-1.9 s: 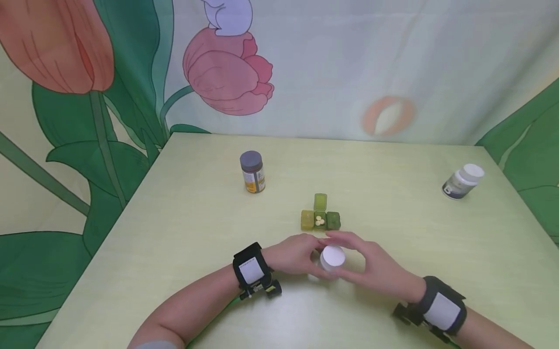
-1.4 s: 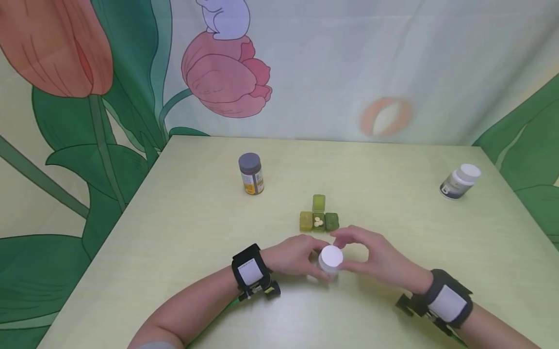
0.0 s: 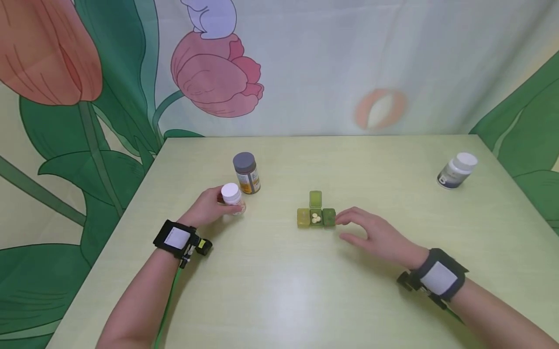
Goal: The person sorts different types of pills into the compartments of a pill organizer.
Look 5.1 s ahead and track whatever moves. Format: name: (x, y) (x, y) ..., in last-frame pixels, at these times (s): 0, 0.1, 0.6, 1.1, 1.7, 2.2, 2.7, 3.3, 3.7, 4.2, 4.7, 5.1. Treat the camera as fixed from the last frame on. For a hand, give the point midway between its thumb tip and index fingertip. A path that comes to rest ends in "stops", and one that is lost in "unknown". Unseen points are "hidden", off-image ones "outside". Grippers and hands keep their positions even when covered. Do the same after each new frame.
left hand: (241, 200) (238, 196) (290, 202) (305, 217) (304, 216) (304, 218) (301, 212) (303, 212) (302, 194) (298, 183) (288, 197) (290, 198)
right hand: (335, 229) (336, 226) (325, 193) (310, 197) (317, 224) (311, 215) (312, 220) (312, 219) (311, 219) (314, 210) (423, 160) (457, 155)

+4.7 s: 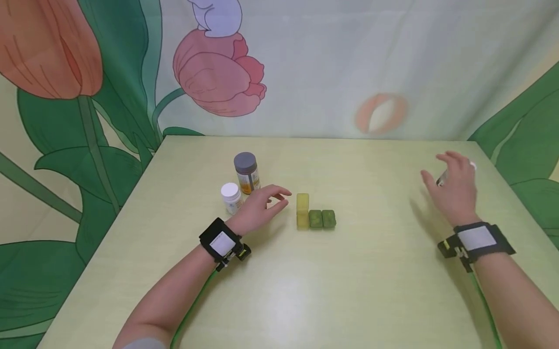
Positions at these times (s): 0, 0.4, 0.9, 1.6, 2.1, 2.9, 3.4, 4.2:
white pill bottle with dark label: (444, 177) (452, 179) (425, 187) (356, 235) (327, 250) stops
white bottle cap: (473, 166) (466, 166) (433, 177) (361, 227) (330, 242) (327, 242) stops
left hand: (289, 198) (291, 200) (290, 204) (300, 224) (321, 246) (326, 253) stops
right hand: (424, 165) (457, 161) (420, 176) (350, 228) (321, 245) (319, 242) (314, 245) (329, 242)

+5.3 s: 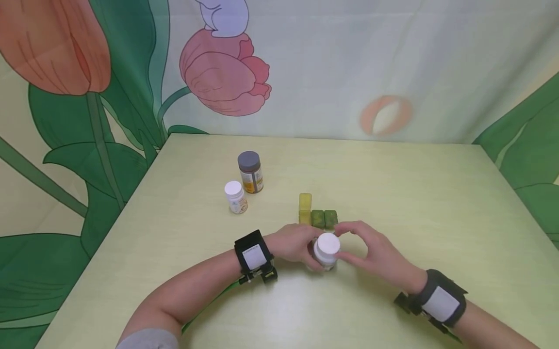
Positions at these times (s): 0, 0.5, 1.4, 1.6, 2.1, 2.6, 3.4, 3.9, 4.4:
white pill bottle with dark label: (326, 252) (326, 251) (325, 253) (325, 253) (325, 254) (326, 251) (327, 209) (321, 211) (320, 210)
white bottle cap: (328, 244) (330, 244) (368, 243) stops
left hand: (324, 256) (324, 255) (325, 256) (325, 257) (296, 219) (302, 218) stops
right hand: (333, 241) (324, 241) (361, 241) (359, 243) (329, 249) (321, 246) (322, 210) (317, 210) (316, 211)

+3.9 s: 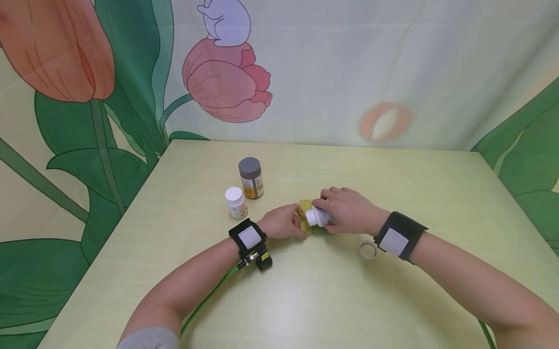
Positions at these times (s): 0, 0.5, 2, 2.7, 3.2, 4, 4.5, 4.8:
white pill bottle with dark label: (321, 216) (320, 216) (318, 216) (318, 216) (332, 212) (322, 264) stops
left hand: (303, 226) (303, 226) (302, 227) (303, 227) (302, 227) (303, 226) (301, 215) (323, 245)
right hand: (318, 216) (316, 216) (316, 216) (315, 215) (325, 211) (318, 260) (345, 244) (354, 240)

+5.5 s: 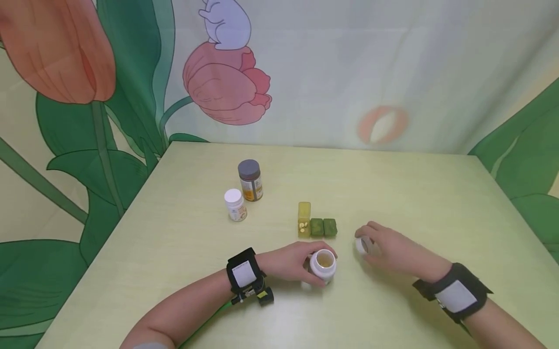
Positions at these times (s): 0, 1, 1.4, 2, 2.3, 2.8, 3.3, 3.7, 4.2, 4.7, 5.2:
white pill bottle with dark label: (321, 268) (322, 266) (322, 266) (321, 266) (321, 266) (323, 264) (322, 266) (323, 265) (322, 264) (300, 259) (267, 216)
white bottle cap: (362, 245) (325, 257) (325, 257) (325, 257) (325, 258) (326, 256) (326, 258) (326, 258) (324, 256) (301, 251) (266, 207)
left hand: (327, 269) (330, 261) (330, 261) (328, 264) (328, 267) (327, 268) (329, 264) (328, 268) (327, 265) (305, 261) (274, 215)
right hand: (355, 243) (326, 258) (326, 259) (323, 250) (335, 251) (315, 247) (326, 255) (329, 253) (320, 251) (327, 246) (336, 243)

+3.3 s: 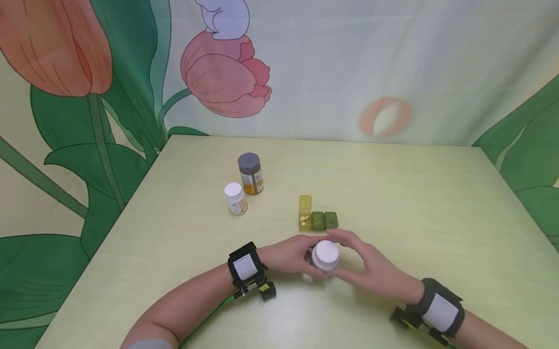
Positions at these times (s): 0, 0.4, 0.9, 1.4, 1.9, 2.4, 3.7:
small white pill bottle: (236, 199) (236, 199) (236, 199) (236, 199) (236, 199) (226, 188) (228, 192)
white pill bottle with dark label: (323, 260) (324, 259) (323, 258) (301, 253) (268, 210) (259, 195) (259, 195)
white bottle cap: (327, 252) (327, 253) (325, 251) (302, 245) (267, 202) (258, 186) (258, 186)
left hand: (330, 258) (329, 261) (328, 259) (306, 255) (274, 210) (265, 194) (310, 201)
right hand: (327, 249) (330, 247) (321, 245) (328, 240) (337, 237) (334, 222) (322, 221)

